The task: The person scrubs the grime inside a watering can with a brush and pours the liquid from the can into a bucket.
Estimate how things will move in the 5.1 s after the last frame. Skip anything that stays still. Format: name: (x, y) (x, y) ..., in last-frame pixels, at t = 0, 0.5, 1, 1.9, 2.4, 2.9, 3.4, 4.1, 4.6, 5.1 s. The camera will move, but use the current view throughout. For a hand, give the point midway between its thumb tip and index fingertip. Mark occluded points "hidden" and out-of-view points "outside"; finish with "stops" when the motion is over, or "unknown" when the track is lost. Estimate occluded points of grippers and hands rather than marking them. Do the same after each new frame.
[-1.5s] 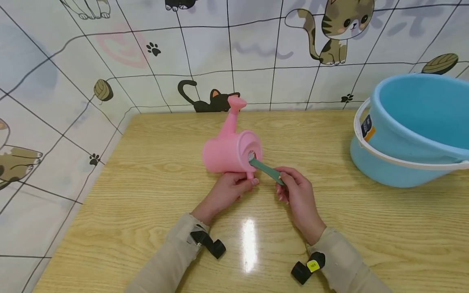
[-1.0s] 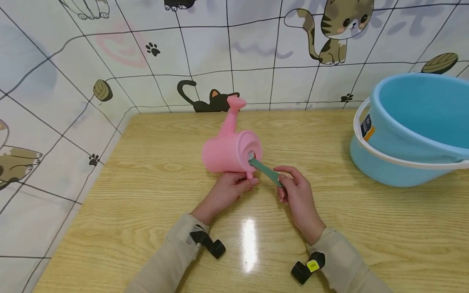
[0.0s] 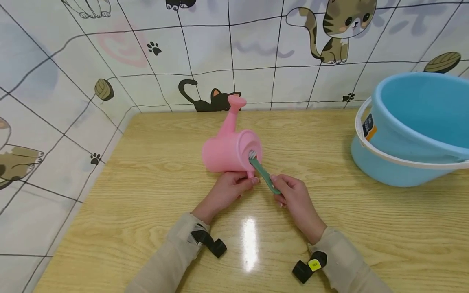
green brush: (264, 173) (262, 175) (267, 172) (268, 165) (271, 163) (272, 163) (271, 164) (270, 166) (273, 165) (269, 168)
right hand: (277, 184) (275, 188) (283, 179) (282, 172) (287, 168) (291, 168) (289, 169) (286, 171) (290, 169) (284, 173)

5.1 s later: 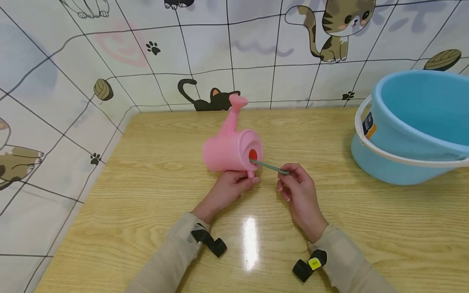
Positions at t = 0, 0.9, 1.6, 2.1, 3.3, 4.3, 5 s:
right hand: (284, 172) (284, 172) (278, 176) (294, 169) (288, 168) (285, 171) (285, 176)

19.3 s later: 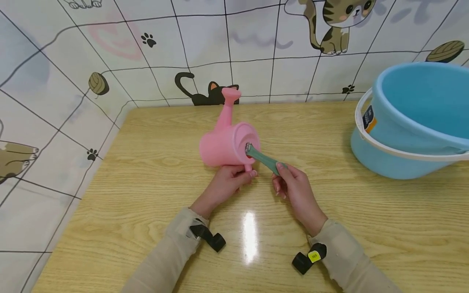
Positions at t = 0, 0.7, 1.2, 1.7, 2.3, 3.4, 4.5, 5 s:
right hand: (279, 171) (285, 167) (278, 170) (279, 169) (277, 171) (274, 169) (287, 164) (277, 173)

